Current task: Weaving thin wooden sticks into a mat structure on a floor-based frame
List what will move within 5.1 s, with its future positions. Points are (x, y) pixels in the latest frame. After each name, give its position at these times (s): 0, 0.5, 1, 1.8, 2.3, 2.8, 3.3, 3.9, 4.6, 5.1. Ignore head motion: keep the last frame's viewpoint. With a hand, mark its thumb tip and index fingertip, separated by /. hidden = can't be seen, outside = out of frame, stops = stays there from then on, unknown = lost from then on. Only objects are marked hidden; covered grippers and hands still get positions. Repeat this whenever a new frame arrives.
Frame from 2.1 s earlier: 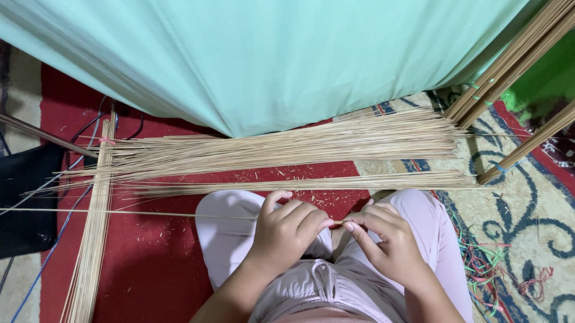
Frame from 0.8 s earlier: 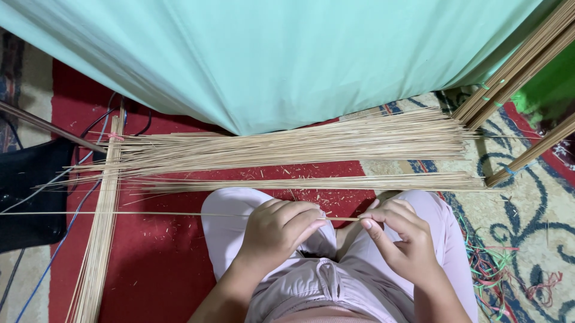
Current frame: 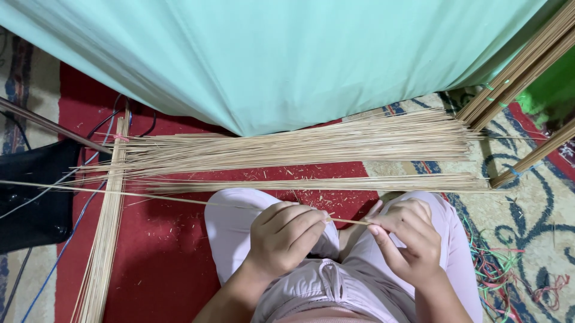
thin wooden stick: (184, 200) (191, 188) (189, 193) (183, 204) (182, 194) (178, 197) (178, 207) (190, 199) (195, 208) (188, 214)
left hand: (322, 219)/(324, 221) (321, 219)/(318, 223) (317, 208)/(318, 211) (307, 213)/(306, 216) (310, 205)/(311, 204) (307, 205)/(300, 206) (301, 207)/(309, 211) (296, 202)/(297, 196) (292, 206)/(290, 199) (287, 211)/(280, 211)
right hand: (372, 227)/(369, 224) (382, 216)/(378, 214) (379, 218)/(375, 215) (383, 212)/(379, 211) (382, 216)/(380, 213) (374, 214)/(375, 204) (378, 215)/(379, 206) (380, 201)/(380, 196) (374, 200)/(377, 192) (376, 214)/(377, 207)

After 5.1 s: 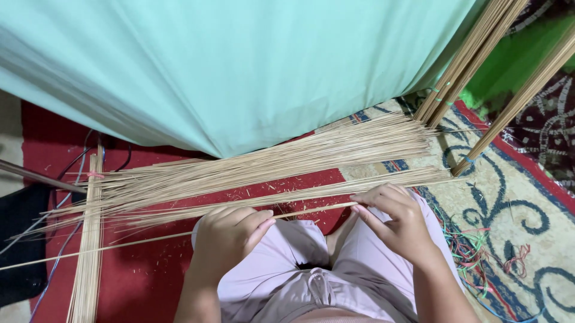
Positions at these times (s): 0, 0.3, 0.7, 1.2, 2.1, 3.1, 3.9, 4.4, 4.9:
thin wooden stick: (178, 235) (180, 232) (188, 241) (184, 217) (187, 196) (182, 209) (188, 201) (189, 203) (199, 205)
left hand: (273, 219)/(267, 220) (275, 218)/(268, 221) (272, 225)/(267, 229) (272, 215)/(267, 211) (278, 197)/(276, 194) (286, 201)/(285, 200) (282, 200)/(280, 200) (285, 196)/(282, 191) (277, 193)/(277, 195)
right hand: (354, 210)/(353, 203) (354, 208)/(353, 204) (357, 215)/(350, 205) (347, 204)/(344, 204) (345, 200)/(345, 198) (347, 198)/(345, 200) (348, 202)/(348, 199) (355, 182)/(358, 196) (377, 188)/(364, 176)

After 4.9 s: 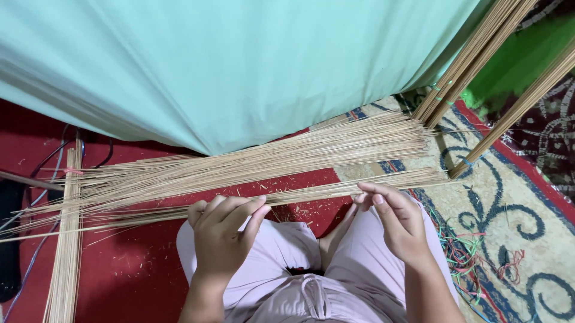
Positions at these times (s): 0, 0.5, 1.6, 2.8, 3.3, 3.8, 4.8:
thin wooden stick: (178, 217) (185, 221) (188, 223) (186, 232) stops
left hand: (266, 204)/(266, 206) (271, 214)/(271, 214) (275, 217)/(274, 218) (281, 215)/(276, 224) (285, 218)/(279, 225) (277, 222)/(275, 232) (276, 221)/(273, 225)
right hand: (376, 199)/(362, 184) (366, 204)/(362, 199) (373, 197)/(357, 203) (360, 205)/(364, 200) (355, 200)/(369, 208) (378, 224)/(373, 222) (358, 216)/(359, 211)

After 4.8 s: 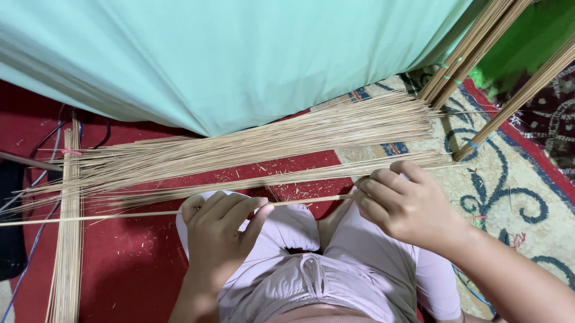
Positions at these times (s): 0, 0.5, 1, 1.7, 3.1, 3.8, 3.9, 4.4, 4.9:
thin wooden stick: (176, 213) (176, 213) (179, 211) (176, 214) (184, 213) (185, 221) (179, 222) (161, 221) (149, 223)
left hand: (270, 204)/(267, 207) (272, 206)/(269, 211) (274, 205)/(270, 210) (275, 203)/(271, 211) (268, 215)/(264, 216) (268, 218)/(259, 223) (267, 218)/(264, 217) (273, 212)/(273, 212) (288, 218)/(276, 217)
right hand: (354, 199)/(356, 194) (361, 192)/(363, 194) (359, 203)/(366, 197) (359, 188)/(366, 191) (376, 225)/(366, 206) (376, 219)/(371, 209) (377, 211)/(374, 203) (378, 218)/(384, 208) (363, 221)/(357, 215)

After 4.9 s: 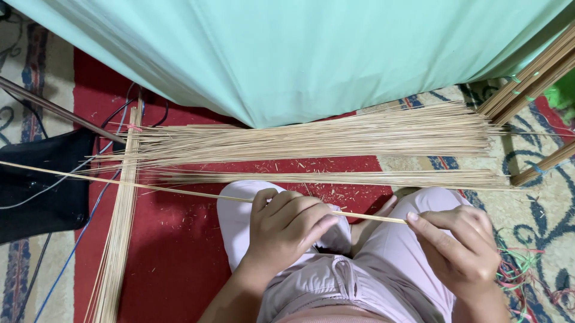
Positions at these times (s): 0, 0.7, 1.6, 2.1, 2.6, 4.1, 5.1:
thin wooden stick: (211, 196) (216, 198) (275, 211) (274, 209) (294, 206) (345, 202) (363, 217)
left hand: (338, 211)/(329, 208) (325, 210)/(336, 217) (326, 208)/(323, 216) (324, 210)/(325, 211) (277, 199)/(277, 203) (300, 200)/(300, 197) (301, 205)/(307, 208)
right hand: (416, 227)/(410, 219) (419, 230)/(415, 223) (416, 215)/(414, 210) (410, 221)/(409, 211) (502, 219)/(502, 209) (451, 201)/(444, 200) (473, 212)/(474, 219)

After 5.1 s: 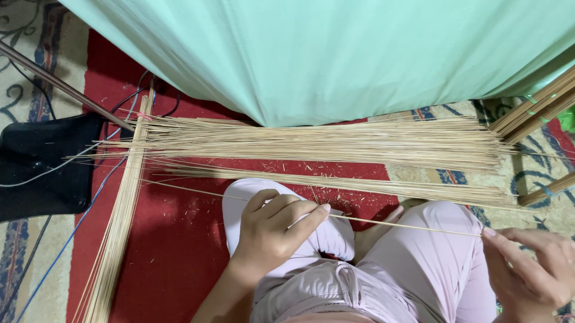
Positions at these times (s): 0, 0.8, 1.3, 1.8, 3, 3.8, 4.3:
thin wooden stick: (377, 223) (382, 227) (426, 212) (411, 212) (352, 185) hidden hidden
left hand: (318, 206)/(325, 208) (329, 210)/(328, 216) (298, 199)/(300, 199) (251, 192)/(253, 187) (309, 187)/(306, 173) (311, 166)/(312, 159) (312, 162)/(311, 158)

